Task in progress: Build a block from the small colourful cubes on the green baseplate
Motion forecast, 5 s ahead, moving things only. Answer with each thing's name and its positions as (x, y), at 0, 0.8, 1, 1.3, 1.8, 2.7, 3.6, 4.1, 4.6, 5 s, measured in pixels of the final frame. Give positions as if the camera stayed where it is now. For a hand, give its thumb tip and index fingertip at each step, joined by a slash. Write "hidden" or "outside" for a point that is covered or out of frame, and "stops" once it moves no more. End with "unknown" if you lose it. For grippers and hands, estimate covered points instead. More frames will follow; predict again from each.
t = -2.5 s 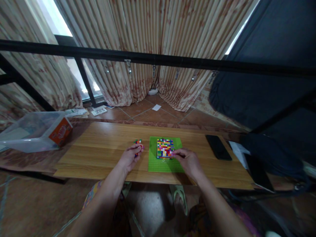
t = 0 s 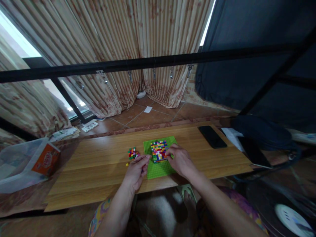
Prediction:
handful of small colourful cubes: (142, 169) (142, 166) (142, 165) (144, 167) (146, 171) (141, 165) (143, 170) (146, 170) (147, 166) (132, 163)
small pink cube: hidden hidden hidden (151, 157) (154, 159) (165, 157) (166, 155) hidden hidden hidden
small dark cube: hidden hidden hidden hidden hidden hidden hidden (154, 156) (157, 157) (164, 154)
left hand: (151, 157)/(149, 158) (147, 154)/(149, 157) (147, 154)/(149, 156) (151, 158)/(151, 156) (156, 160)/(154, 162) (144, 158)/(148, 155) (152, 158)/(150, 160) (154, 159)/(155, 158) (149, 154)/(153, 157) (133, 156)/(133, 153)
right hand: (169, 155)/(165, 157) (169, 157)/(165, 160) (175, 154)/(171, 157) (165, 154)/(161, 154) (155, 161)/(151, 161) (166, 155)/(164, 156) (166, 155)/(165, 154) (158, 158)/(154, 158) (161, 155)/(159, 157) (166, 154)/(164, 155)

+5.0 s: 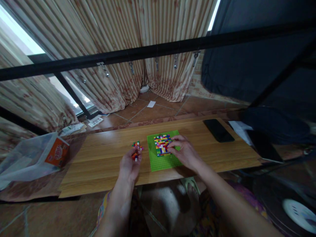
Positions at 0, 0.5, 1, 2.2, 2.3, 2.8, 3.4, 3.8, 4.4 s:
handful of small colourful cubes: (135, 156) (142, 157) hidden (150, 162) (149, 162) hidden hidden hidden hidden
small yellow cube: hidden hidden hidden (154, 152) (155, 152) (165, 146) (166, 150) hidden hidden
left hand: (136, 150)/(137, 147) (143, 153)/(143, 148) unknown
right hand: (169, 148)/(167, 149) (170, 149)/(168, 150) (169, 148)/(168, 149) (156, 153)/(153, 155) (155, 152)/(153, 155) (167, 147)/(164, 149) (168, 149)/(166, 153) (167, 149)/(166, 154) (159, 153)/(153, 152)

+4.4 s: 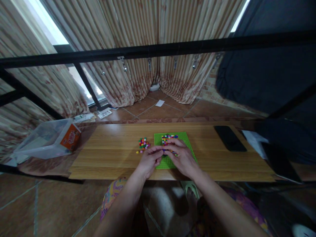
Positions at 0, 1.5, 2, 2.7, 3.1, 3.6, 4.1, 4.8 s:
small purple cube: (163, 151) (171, 150) hidden hidden hidden hidden hidden hidden
small white cube: hidden (152, 155) (154, 156) (163, 146) (174, 145) (170, 149) (171, 150) hidden
left hand: (166, 152)/(165, 149) (149, 145)/(152, 144) (149, 143)/(155, 145) (150, 145)/(155, 146) (155, 147)/(157, 148) (156, 148)/(158, 148) (156, 148)/(157, 148) (151, 143)/(158, 148)
right hand: (166, 151)/(161, 149) (173, 150)/(171, 153) (161, 155)/(157, 153) (165, 148)/(159, 148) (175, 146)/(171, 147) (171, 149)/(168, 151) (172, 150)/(169, 153) (157, 161)/(153, 160)

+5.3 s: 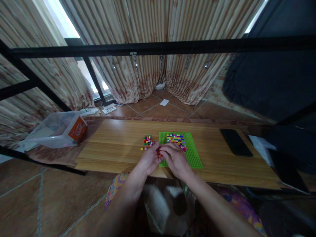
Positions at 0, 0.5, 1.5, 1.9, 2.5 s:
small orange cube: hidden (166, 148) (172, 145) stops
left hand: (160, 143)/(163, 147) (168, 149)/(167, 151) stops
right hand: (162, 152)/(158, 153) (168, 147)/(164, 147) (175, 147)/(171, 146) (174, 149)/(167, 148) (174, 149)/(171, 152)

